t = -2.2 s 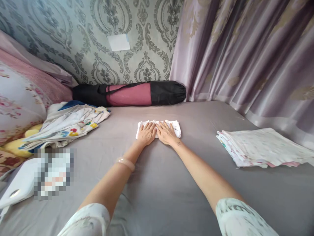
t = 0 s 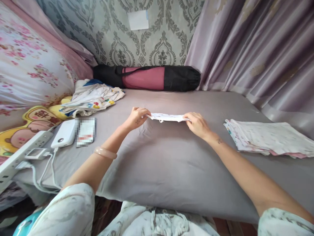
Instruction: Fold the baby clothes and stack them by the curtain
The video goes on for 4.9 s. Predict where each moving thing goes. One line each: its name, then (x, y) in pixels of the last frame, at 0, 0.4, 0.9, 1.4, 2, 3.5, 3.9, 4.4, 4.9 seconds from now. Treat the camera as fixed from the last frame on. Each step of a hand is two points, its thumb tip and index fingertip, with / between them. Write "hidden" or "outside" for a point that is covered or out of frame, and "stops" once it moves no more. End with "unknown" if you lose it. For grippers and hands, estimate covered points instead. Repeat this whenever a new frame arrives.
folded white baby garment with small speckled print: (167, 117) (165, 124) stops
left hand: (146, 116)/(151, 116) (144, 128)/(151, 128) (162, 121)/(163, 114) (163, 123)/(162, 117) (163, 123)/(161, 116) (147, 122)/(149, 116) stops
right hand: (188, 120)/(182, 119) (188, 132)/(180, 132) (168, 123)/(166, 115) (165, 124)/(164, 116) (167, 123)/(165, 116) (179, 125)/(180, 118) (169, 123)/(169, 116) (161, 123)/(162, 116) (156, 121)/(157, 115)

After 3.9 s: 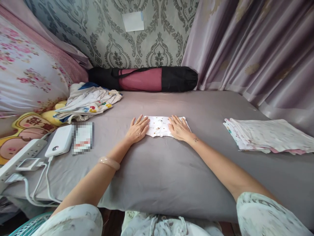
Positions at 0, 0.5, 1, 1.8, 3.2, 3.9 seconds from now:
left hand: (148, 126)/(150, 120) (148, 126)/(150, 120) (147, 125)/(149, 119) (142, 124)/(145, 116) (138, 119)/(141, 114) (161, 126)/(161, 119)
right hand: (169, 124)/(169, 117) (161, 125)/(161, 117) (155, 123)/(156, 116) (149, 123)/(152, 116) (144, 121)/(145, 113) (164, 125)/(163, 118)

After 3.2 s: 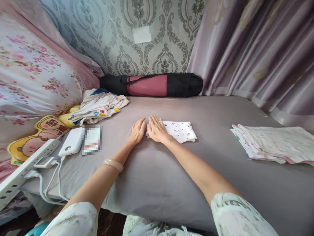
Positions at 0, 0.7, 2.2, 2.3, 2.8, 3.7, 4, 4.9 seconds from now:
folded white baby garment with small speckled print: (171, 131) (171, 131) (171, 131) (172, 132) (170, 131) (177, 130) (229, 130) (307, 137)
left hand: (144, 123)/(146, 119) (166, 130)/(165, 123) (161, 129)/(159, 122) (157, 125)/(155, 120) (153, 129)/(148, 129) (162, 117)/(155, 119) (198, 118)/(193, 120) (267, 130)/(263, 131)
right hand: (149, 125)/(150, 117) (169, 130)/(168, 122) (181, 129)/(183, 123) (187, 124)/(186, 123) (190, 130)/(193, 133) (193, 131)/(196, 133) (245, 128)/(244, 130) outside

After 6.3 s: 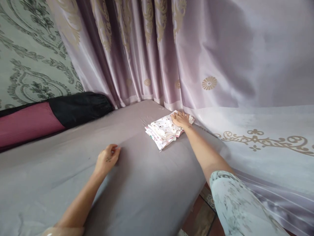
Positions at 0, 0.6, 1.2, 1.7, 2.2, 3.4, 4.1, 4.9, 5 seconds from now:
white baby shirt with blue trim and ties: outside outside outside outside outside outside outside (72, 173) (79, 173)
left hand: (119, 148)/(118, 147) (71, 170)/(68, 167) (70, 169)/(70, 165) (69, 168)/(68, 166) outside unknown
right hand: (172, 115)/(174, 114) (161, 122)/(160, 120) (156, 129)/(154, 124) (119, 144)/(118, 133) (66, 183)/(73, 167) (65, 185)/(71, 171) (49, 186)/(52, 170) (87, 163)/(81, 169) (97, 162)/(91, 168)

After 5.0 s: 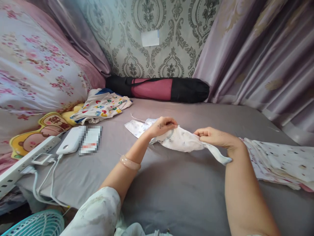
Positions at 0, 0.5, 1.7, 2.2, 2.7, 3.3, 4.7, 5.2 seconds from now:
white baby shirt with blue trim and ties: (176, 137) (171, 138) (174, 135) (172, 122) (177, 125) (182, 116) (168, 155) (170, 140)
left hand: (177, 126)/(177, 127) (168, 121)/(168, 123) (160, 119)/(159, 120) (150, 94)/(149, 97) (152, 86)/(150, 90) (162, 79)/(159, 84) (159, 126)/(155, 129) (162, 117)/(159, 118)
right hand: (199, 141)/(191, 142) (179, 127)/(178, 129) (186, 124)/(187, 126) (210, 104)/(203, 105) (216, 95)/(211, 99) (218, 80)/(214, 87) (182, 130)/(184, 131) (181, 120)/(183, 120)

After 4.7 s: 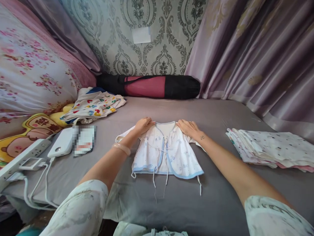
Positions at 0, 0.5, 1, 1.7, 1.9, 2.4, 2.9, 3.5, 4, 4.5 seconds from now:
white baby shirt with blue trim and ties: (165, 149) (166, 135) (165, 129) (166, 129) (166, 129) (165, 128) (166, 128) (165, 129) (166, 128) (162, 128)
left hand: (155, 122)/(151, 125) (158, 113)/(154, 115) (156, 109)/(154, 108) (158, 115)/(156, 111) (138, 112)/(138, 110) (136, 119)/(131, 121) (133, 116)/(132, 115) (128, 121)/(134, 117) (123, 117)/(125, 116) (133, 119)/(130, 120)
right hand: (177, 124)/(179, 126) (176, 115)/(178, 116) (176, 112)/(177, 112) (182, 110)/(180, 110) (200, 119)/(200, 122) (202, 128)/(204, 129) (206, 119)/(207, 114) (185, 118)/(184, 113) (182, 115)/(181, 113) (152, 112)/(149, 111)

